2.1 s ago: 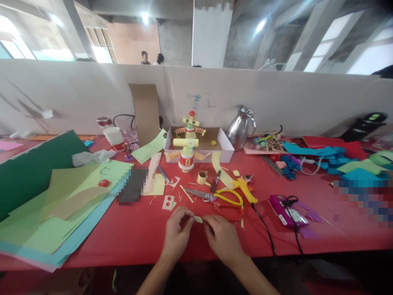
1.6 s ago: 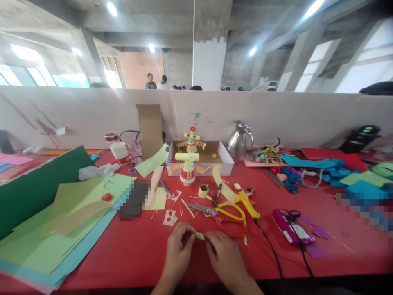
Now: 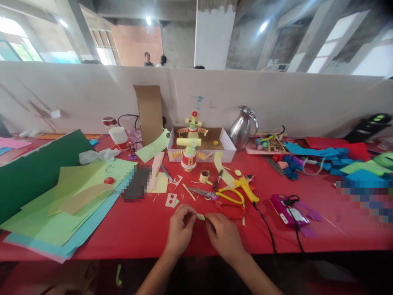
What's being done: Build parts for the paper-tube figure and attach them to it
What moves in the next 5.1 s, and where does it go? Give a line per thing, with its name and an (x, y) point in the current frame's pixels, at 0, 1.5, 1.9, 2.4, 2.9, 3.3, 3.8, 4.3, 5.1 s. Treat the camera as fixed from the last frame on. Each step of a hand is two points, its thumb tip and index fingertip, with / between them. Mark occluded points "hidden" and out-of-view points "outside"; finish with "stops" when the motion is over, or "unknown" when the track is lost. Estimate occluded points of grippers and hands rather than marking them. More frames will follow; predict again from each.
small pale green paper disc: (201, 216) (198, 218) (198, 218) (199, 218) (198, 215) (191, 203) (195, 209) (198, 212) (197, 218)
yellow hot glue gun: (246, 188) (246, 188) (246, 188) (246, 188) (246, 188) (246, 188) (244, 184) (257, 180) (217, 217)
left hand: (195, 215)/(196, 217) (193, 215)/(194, 220) (193, 215)/(193, 219) (193, 215)/(194, 219) (192, 213)/(193, 216) (187, 205)/(187, 205) (190, 207)/(189, 209) (192, 215)/(196, 215) (195, 231)/(198, 224)
right hand: (210, 222)/(202, 218) (193, 121)/(186, 137) (192, 121)/(186, 138) (199, 111)/(191, 126) (218, 197)/(215, 207) (226, 211)/(224, 218) (249, 192)/(250, 182) (253, 190)/(256, 181) (217, 227)/(222, 236)

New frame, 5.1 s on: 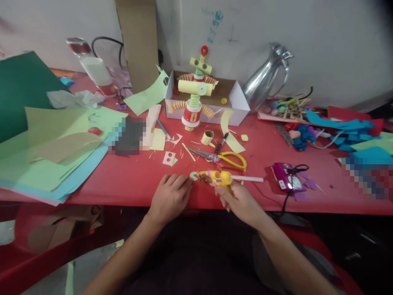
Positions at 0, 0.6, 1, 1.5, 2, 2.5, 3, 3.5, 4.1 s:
small pale green paper disc: (193, 176) (193, 176) (193, 176) (193, 175) (193, 177) (195, 190) (199, 206) (200, 209) (160, 127)
yellow hot glue gun: (217, 178) (218, 178) (217, 175) (215, 174) (255, 144) (253, 150) stops
left hand: (191, 188)/(193, 182) (190, 187)/(194, 181) (190, 187)/(193, 182) (190, 186)/(193, 181) (189, 185)/(192, 181) (191, 202)/(193, 195) (186, 212)/(198, 211) (194, 208)/(197, 211) (160, 119)/(160, 123)
right hand: (215, 186)/(218, 194) (214, 185)/(217, 193) (213, 184)/(213, 191) (213, 183)/(208, 184) (255, 150)/(263, 144) (213, 194)/(207, 189) (216, 197)/(210, 192) (215, 198)/(209, 195) (223, 124)/(221, 111)

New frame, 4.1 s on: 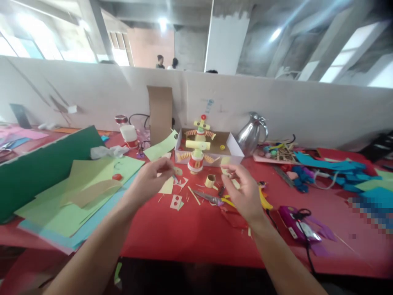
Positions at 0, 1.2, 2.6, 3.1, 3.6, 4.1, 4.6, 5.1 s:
small pale green paper disc: (176, 177) (190, 145) (188, 143) (189, 143) (189, 142) (188, 145) stops
left hand: (177, 172)/(176, 174) (188, 145)/(187, 145) (196, 144)/(195, 140) (196, 145)/(196, 141) (195, 142)/(195, 134) (162, 166)/(160, 162) (191, 223)/(203, 223) (190, 224)/(200, 225)
right hand: (222, 175)/(220, 165) (205, 142)/(201, 140) (205, 142)/(201, 140) (200, 145)/(201, 141) (201, 144)/(202, 140) (211, 168)/(210, 165) (196, 239)/(188, 239) (197, 239)/(189, 240)

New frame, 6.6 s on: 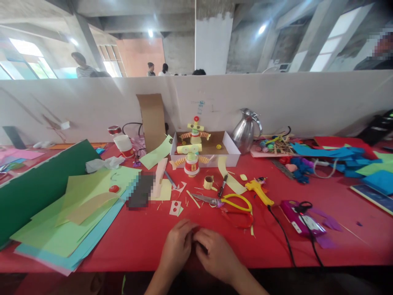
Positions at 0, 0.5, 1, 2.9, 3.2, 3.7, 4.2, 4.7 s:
red bottle cap: (114, 188) (114, 188) (114, 188) (113, 168) (159, 186) (192, 202) (203, 212) (200, 205)
left hand: (190, 229)/(200, 228) (190, 229)/(200, 227) (175, 221)/(171, 206) (118, 168)/(117, 165) (169, 185)/(167, 179) (199, 206)/(197, 195) (208, 219)/(208, 206) (203, 211)/(202, 197)
right hand: (199, 245)/(190, 245) (198, 244)/(191, 245) (198, 244)/(189, 244) (197, 233)/(190, 234) (218, 138)/(215, 136) (193, 200)/(190, 194) (211, 209)/(207, 209) (206, 206)/(202, 200)

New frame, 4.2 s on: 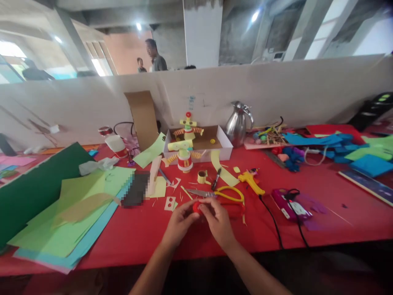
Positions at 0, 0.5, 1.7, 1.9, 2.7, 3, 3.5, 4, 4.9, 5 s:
red bottle cap: (196, 207) (191, 200) (189, 206) (188, 204) (193, 201) (186, 196) (172, 192) (169, 195) stops
scissors with yellow and red handles: (214, 195) (214, 195) (214, 195) (214, 195) (214, 195) (206, 197) (209, 200) (195, 217) (191, 223) (192, 224)
left hand: (200, 213)/(200, 201) (194, 206)/(194, 193) (189, 205)/(191, 199) (190, 207)/(191, 197) (196, 208)/(194, 197) (187, 200)/(185, 193) (173, 194)/(172, 193) (169, 197)/(169, 195) (173, 199)/(171, 197) (174, 198)/(170, 197)
right hand: (202, 204)/(199, 204) (197, 201)/(194, 195) (193, 206)/(191, 206) (194, 206)/(190, 204) (196, 205)/(202, 198) (220, 200)/(218, 195) (234, 209)/(223, 193) (214, 235)/(211, 206) (213, 236)/(204, 215) (213, 238)/(205, 216)

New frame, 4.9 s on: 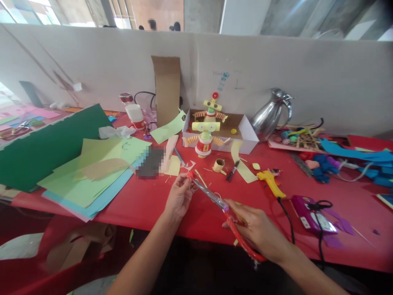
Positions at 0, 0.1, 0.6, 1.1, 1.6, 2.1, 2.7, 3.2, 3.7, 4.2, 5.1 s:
red bottle cap: (190, 175) (191, 175) (192, 176) (194, 177) (195, 177) (195, 177) (200, 182) (195, 180) (195, 178) (196, 181) (196, 177)
scissors with yellow and red handles: (226, 209) (226, 211) (230, 210) (231, 214) (234, 213) (232, 216) (235, 218) (223, 217) (221, 217) (226, 220) (229, 220)
left hand: (191, 178)/(187, 177) (191, 178)/(186, 176) (197, 181)/(189, 176) (197, 183)/(191, 176) (198, 183)/(192, 176) (199, 183)/(193, 175) (204, 186)/(199, 178) (195, 183)/(195, 178) (196, 182)/(195, 177) (197, 184)/(194, 176) (196, 181)/(195, 172)
right hand: (227, 223)/(219, 202) (227, 226)/(219, 202) (230, 224)/(221, 206) (230, 233)/(226, 226) (231, 231)/(226, 226) (228, 235)/(223, 225) (227, 231)/(226, 230) (219, 234)/(217, 222) (218, 229)/(221, 226) (222, 234)/(225, 232) (224, 232)/(228, 234)

